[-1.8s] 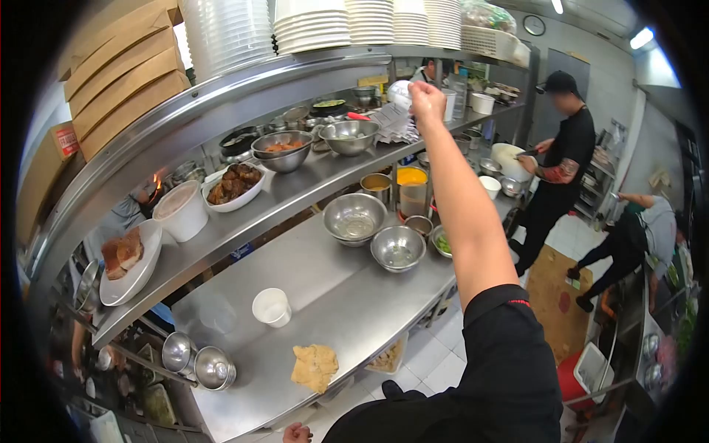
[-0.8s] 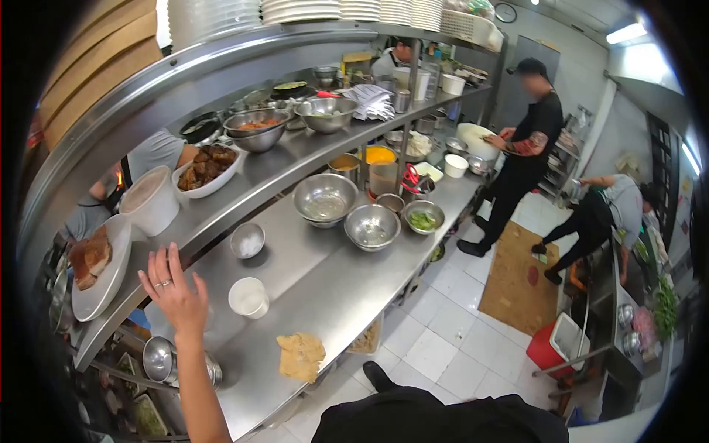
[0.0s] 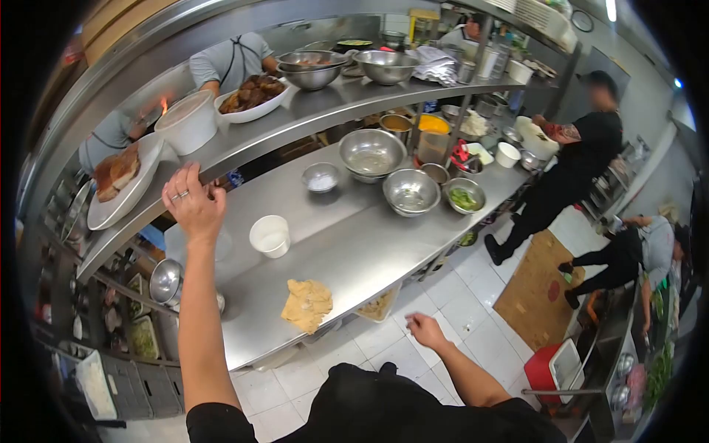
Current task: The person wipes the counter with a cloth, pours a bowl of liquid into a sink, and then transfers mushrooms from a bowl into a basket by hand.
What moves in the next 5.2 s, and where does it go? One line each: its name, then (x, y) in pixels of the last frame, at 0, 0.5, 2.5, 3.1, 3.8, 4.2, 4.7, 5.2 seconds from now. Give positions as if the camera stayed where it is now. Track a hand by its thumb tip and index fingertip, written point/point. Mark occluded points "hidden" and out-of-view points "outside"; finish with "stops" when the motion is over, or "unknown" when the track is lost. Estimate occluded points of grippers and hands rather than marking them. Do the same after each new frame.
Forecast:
yellow cloth: (307, 305) (307, 305) (307, 305) (307, 305) (307, 305) (307, 305) (298, 301) (366, 246)
small steel bowl: (320, 177) (320, 172) hidden (664, 367) hidden hidden hidden hidden
left hand: (211, 182)/(196, 160) (210, 181)/(203, 158) (470, 402)/(460, 403) (457, 409)/(449, 410) outside (342, 434)/(334, 431) outside (228, 384)/(223, 381)
right hand: (410, 320)/(408, 315) (332, 179)/(330, 192) unknown

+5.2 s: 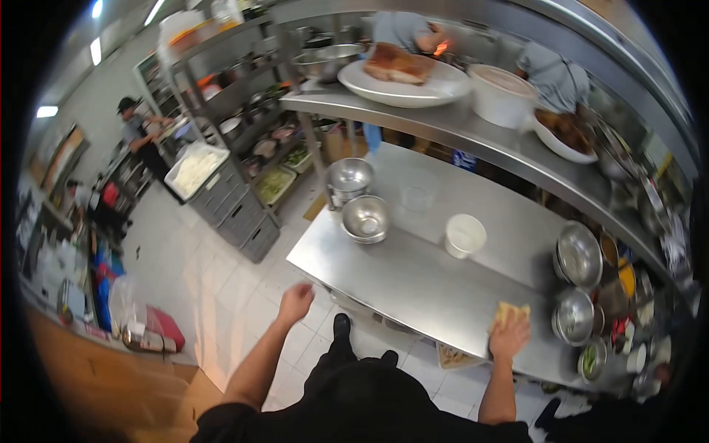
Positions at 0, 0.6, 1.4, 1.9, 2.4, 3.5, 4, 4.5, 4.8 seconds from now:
yellow cloth: (511, 319) (442, 311) (410, 291) (422, 315) (421, 314) (509, 336) (499, 334) (498, 310) (499, 311)
left hand: (312, 291)/(310, 284) (344, 126)/(344, 98) (331, 121)/(322, 95) (335, 114)/(329, 93) stops
right hand: (502, 318)/(513, 309) (411, 326)/(427, 302) (389, 311)/(391, 287) (409, 329)/(408, 302) (418, 330)/(416, 300) (509, 344)/(520, 335) (490, 332)/(507, 321) (490, 310)/(507, 299) (492, 311)/(508, 300)

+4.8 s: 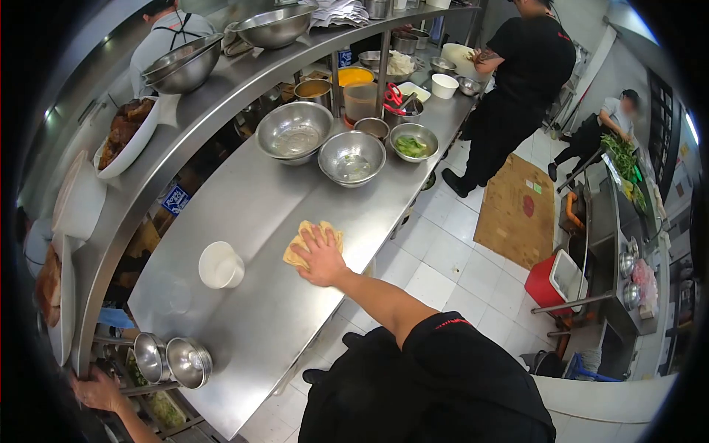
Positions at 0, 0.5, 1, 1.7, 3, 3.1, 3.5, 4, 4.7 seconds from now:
yellow cloth: (311, 244) hidden hidden (310, 244) (304, 250) (303, 251) (299, 256) (269, 307) (281, 237)

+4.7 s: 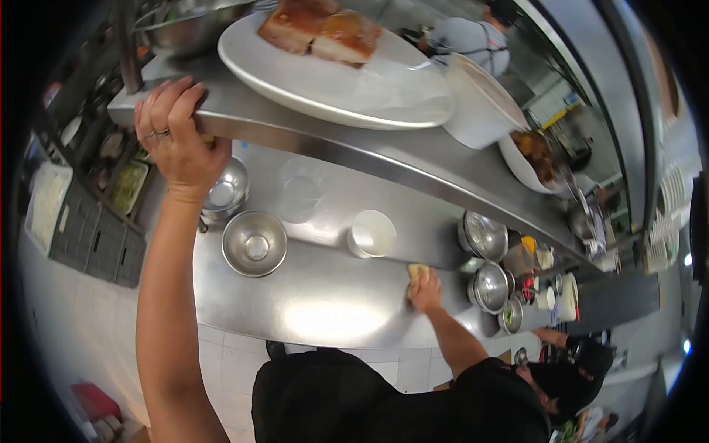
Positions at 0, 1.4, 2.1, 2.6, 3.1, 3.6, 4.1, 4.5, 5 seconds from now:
yellow cloth: (419, 276) (411, 258) (303, 239) (337, 188) (361, 346) (452, 294) (463, 296) (463, 296) (449, 303)
small steel bowl of chopped vegetables: hidden hidden hidden (444, 277) (444, 277) (444, 277) (460, 248) (450, 227) (397, 216)
left hand: (218, 113)/(201, 80) (209, 118)/(198, 86) (207, 122)/(199, 85) (211, 117)/(197, 85) (213, 123)/(205, 81) (392, 272)/(398, 239) (375, 243)/(371, 234) (366, 225)/(345, 215) (371, 215)/(362, 220)
right hand: (410, 280)/(417, 265) (407, 265)/(417, 249) (306, 246)/(319, 222) (329, 192)/(348, 183) (366, 347)/(361, 334) (433, 295)/(445, 283) (435, 248)/(428, 253) (433, 228)/(425, 232) (441, 314)/(450, 294)

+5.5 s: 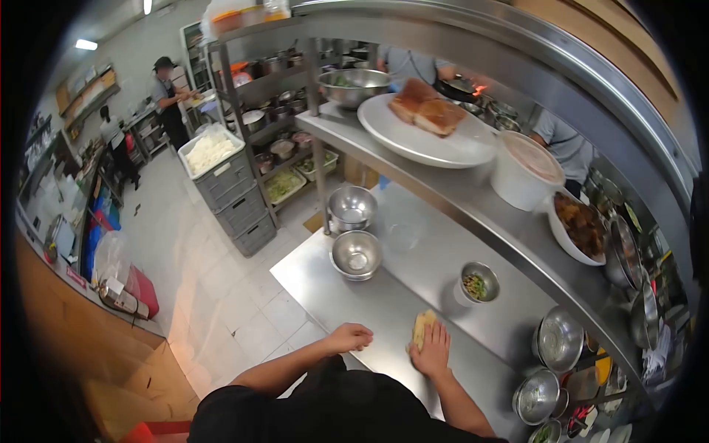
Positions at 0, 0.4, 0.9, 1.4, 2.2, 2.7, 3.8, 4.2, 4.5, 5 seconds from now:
yellow cloth: (424, 329) (288, 251) (277, 229) (360, 324) (423, 299) (316, 300) (444, 417) (391, 368) (376, 359) (356, 335)
left hand: (364, 334)/(365, 333) (249, 346)/(250, 348) (240, 369)/(240, 373) (249, 340)/(250, 342) (250, 354)/(249, 351) (221, 397)/(217, 396) (238, 329)/(238, 331) (266, 347)/(268, 346) (264, 359)/(263, 360) (246, 318)/(249, 318)
right hand: (406, 343)/(423, 322) (302, 252)/(296, 242) (288, 231)/(289, 223) (359, 347)/(368, 329) (407, 294)/(429, 290) (302, 304)/(322, 286) (436, 416)/(445, 409) (362, 357)/(396, 350) (350, 352)/(369, 335) (346, 340)/(362, 323)

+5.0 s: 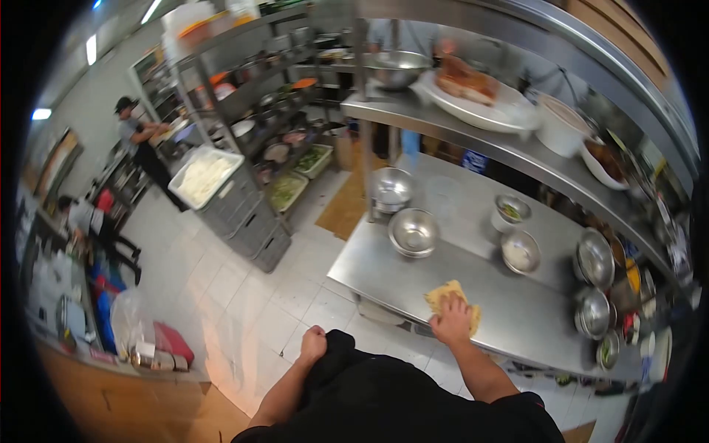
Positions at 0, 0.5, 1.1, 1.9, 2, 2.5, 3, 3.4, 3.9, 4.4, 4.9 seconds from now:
left hand: (320, 332)/(322, 331) (281, 400)/(280, 369) (292, 408)/(285, 372) (297, 400)/(304, 367) (297, 399)/(304, 366) (299, 395)/(305, 369) (296, 393)/(301, 369) (283, 378)/(288, 352) (270, 202)/(270, 185) (257, 75)/(244, 64) (254, 61)/(246, 64)
right hand: (435, 315)/(444, 294) (422, 327)/(430, 294) (421, 326)/(430, 294) (425, 322)/(431, 292) (425, 322)/(431, 291) (425, 322)/(432, 291) (424, 322)/(431, 290) (422, 316)/(434, 289) (359, 204)/(376, 187) (366, 152)/(374, 151) (371, 148)/(378, 156)

